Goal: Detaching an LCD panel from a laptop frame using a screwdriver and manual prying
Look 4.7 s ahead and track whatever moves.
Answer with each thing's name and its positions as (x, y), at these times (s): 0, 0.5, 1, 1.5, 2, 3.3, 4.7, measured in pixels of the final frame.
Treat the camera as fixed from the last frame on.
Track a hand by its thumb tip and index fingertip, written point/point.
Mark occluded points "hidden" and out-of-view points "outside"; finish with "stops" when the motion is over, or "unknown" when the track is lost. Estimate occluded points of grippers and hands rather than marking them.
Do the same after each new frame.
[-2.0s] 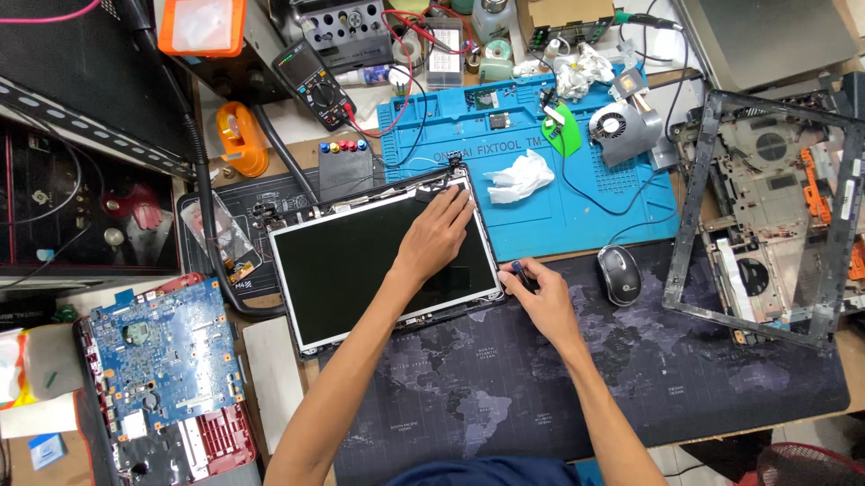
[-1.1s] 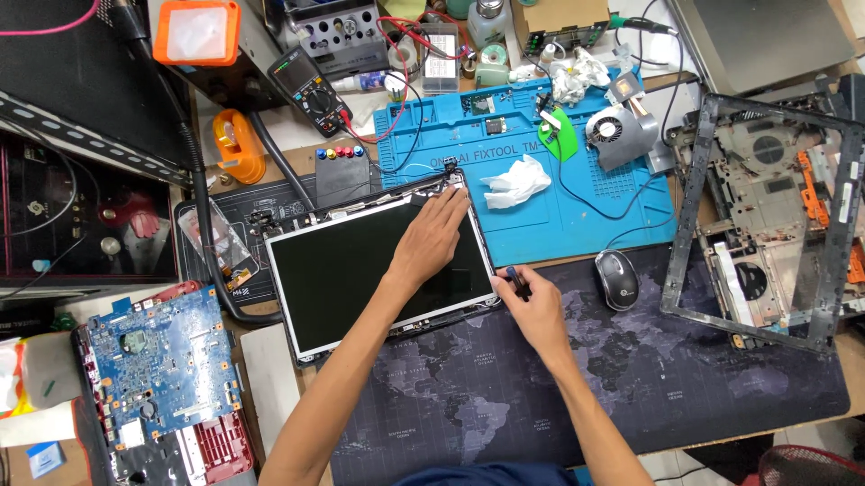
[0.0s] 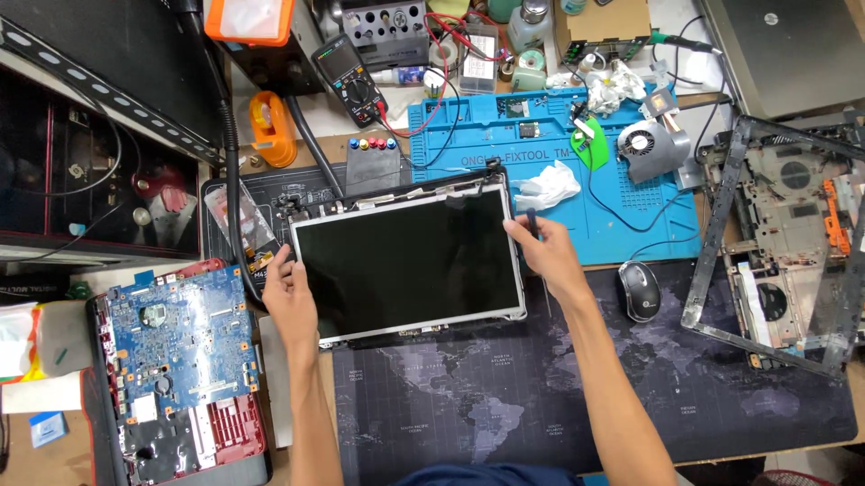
laptop LCD panel in lid frame: (407, 263) (412, 304) (423, 293) (464, 285) (473, 293) (470, 288) (457, 269)
dark-handled screwdriver: (534, 227) (554, 290) (572, 267) (597, 238) (580, 236) stops
left hand: (299, 269)/(286, 249) (305, 266)/(296, 241) (313, 271)/(297, 245) (351, 284)/(348, 251) (356, 292)/(363, 261) (372, 246)/(371, 234) (351, 244)/(351, 232)
right hand: (507, 224)/(509, 228) (503, 293)/(514, 293) (535, 263)/(546, 275) (572, 227)/(571, 231) (561, 226)/(559, 236) (557, 226)/(554, 235) (560, 230)/(559, 240)

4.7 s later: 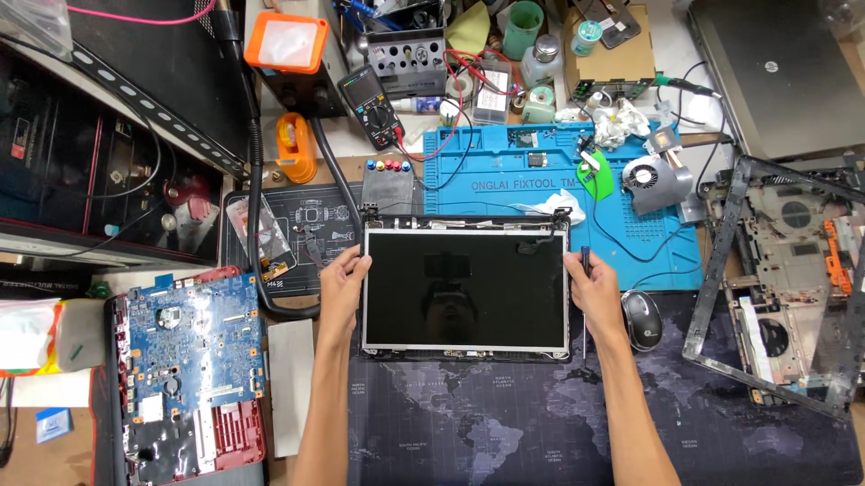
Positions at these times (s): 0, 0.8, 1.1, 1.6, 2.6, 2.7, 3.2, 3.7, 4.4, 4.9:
dark-handled screwdriver: (585, 262) (587, 265) (592, 275) (598, 325) (574, 345) (570, 356) (536, 257) stops
left hand: (364, 259)/(365, 247) (368, 276)/(366, 258) (371, 271)/(368, 251) (395, 218)/(397, 200) (415, 212)/(417, 187) (430, 221)/(430, 197) (495, 264)/(510, 248) (488, 272)/(505, 248) stops
right hand: (566, 256)/(565, 265) (566, 258)/(567, 256) (573, 268)/(575, 264) (576, 318)/(582, 312) (551, 349)/(560, 366) (545, 357)/(555, 375) (521, 264)/(525, 265) stops

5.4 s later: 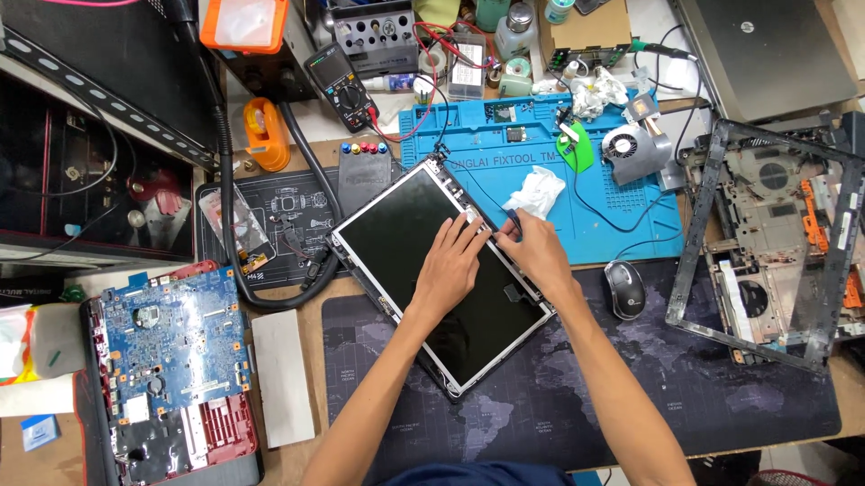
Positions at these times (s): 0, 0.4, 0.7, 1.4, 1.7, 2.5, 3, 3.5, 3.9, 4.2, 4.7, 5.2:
dark-handled screwdriver: (515, 224) (538, 218) (554, 246) (539, 256) (553, 251) (578, 300) (603, 310) (537, 239) (538, 240) (532, 241) (543, 262) (536, 268)
left hand: (472, 252)/(488, 233) (472, 254)/(490, 233) (482, 265)/(499, 248) (490, 273)/(510, 256) (491, 272)/(509, 255) (540, 327)/(551, 310) (536, 327)/(551, 310) (537, 334)/(547, 321) (505, 276)/(507, 260) (504, 276)/(513, 256) (504, 278)/(515, 256) (514, 300)/(531, 279)
right hand: (500, 236)/(504, 236) (508, 223)/(513, 222) (528, 263)/(531, 258) (526, 262)/(535, 272) (538, 258)/(540, 266) (552, 229)/(541, 261) (563, 221)/(553, 252) (518, 255)/(524, 258) (520, 261)/(524, 257) (517, 261)/(525, 260) (534, 293)/(541, 282) (546, 291)/(545, 291)

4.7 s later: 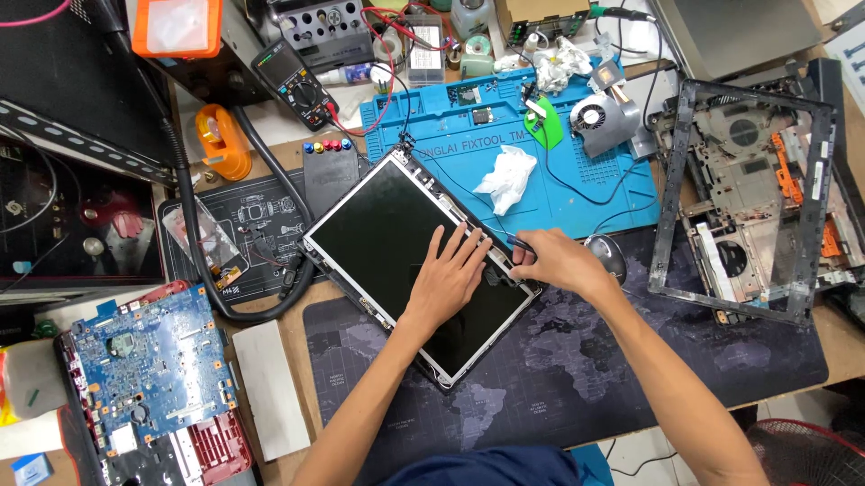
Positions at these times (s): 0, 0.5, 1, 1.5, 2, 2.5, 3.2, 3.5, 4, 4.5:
dark-handled screwdriver: (520, 244) (515, 251) (524, 243) (526, 242) (529, 240) (524, 241) (519, 246) (522, 240) (493, 209) (483, 201)
left hand: (483, 265)/(492, 241) (496, 285)/(511, 263) (497, 286)/(510, 265) (498, 286)/(511, 269) (499, 287)/(513, 270) (498, 286)/(511, 269) (495, 288)/(511, 268) (454, 285)/(463, 265) (394, 308)/(398, 288) (373, 304)/(374, 289)
right hand: (514, 277)/(521, 265) (527, 273)/(526, 273) (526, 274)/(528, 270) (525, 271)/(530, 267) (525, 270)/(531, 266) (526, 268)/(531, 268) (523, 267)/(529, 268) (516, 258)/(521, 259) (479, 221)/(490, 222) (469, 210)/(471, 218)

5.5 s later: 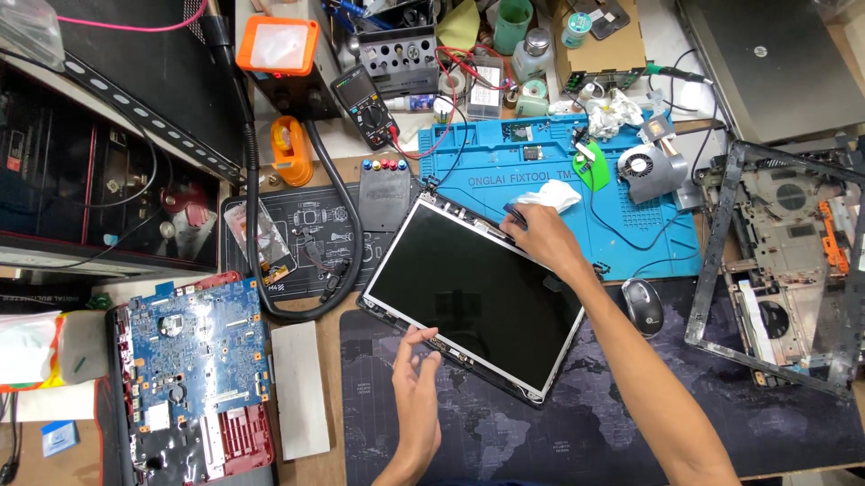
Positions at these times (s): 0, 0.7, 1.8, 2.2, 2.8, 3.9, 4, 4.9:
dark-handled screwdriver: (518, 217) hidden (525, 201) stops
left hand: (436, 358)/(440, 337) (435, 222)/(441, 219) (456, 211)/(455, 209) (455, 212)/(455, 211) (461, 219)/(463, 219) stops
right hand: (506, 223)/(510, 231) (462, 221)/(479, 210) (482, 205)/(480, 207) (473, 215)/(478, 214) (475, 215)/(479, 213) (472, 214)/(476, 215) stops

